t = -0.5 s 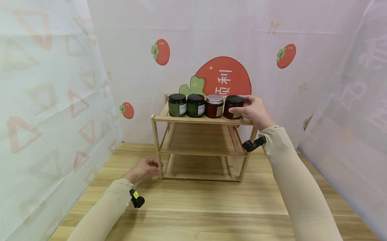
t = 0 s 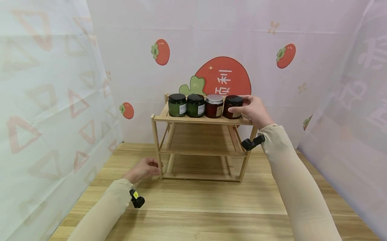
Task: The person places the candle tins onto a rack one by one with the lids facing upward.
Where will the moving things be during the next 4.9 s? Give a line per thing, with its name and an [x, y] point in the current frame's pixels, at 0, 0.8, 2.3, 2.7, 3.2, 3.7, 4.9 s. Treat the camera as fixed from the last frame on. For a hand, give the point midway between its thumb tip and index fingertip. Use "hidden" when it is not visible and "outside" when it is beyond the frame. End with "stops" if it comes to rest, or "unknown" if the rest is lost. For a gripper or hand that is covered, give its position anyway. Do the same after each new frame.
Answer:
right hand: [233, 102] [232, 103] [245, 92] [248, 96] [251, 103] [256, 111] unknown

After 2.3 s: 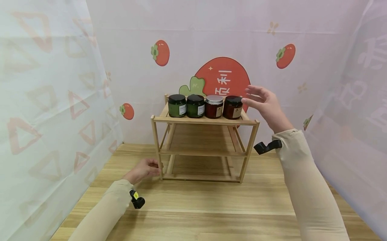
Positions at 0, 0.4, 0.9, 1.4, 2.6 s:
right hand: [245, 93] [248, 96] [251, 103] [256, 111] unknown

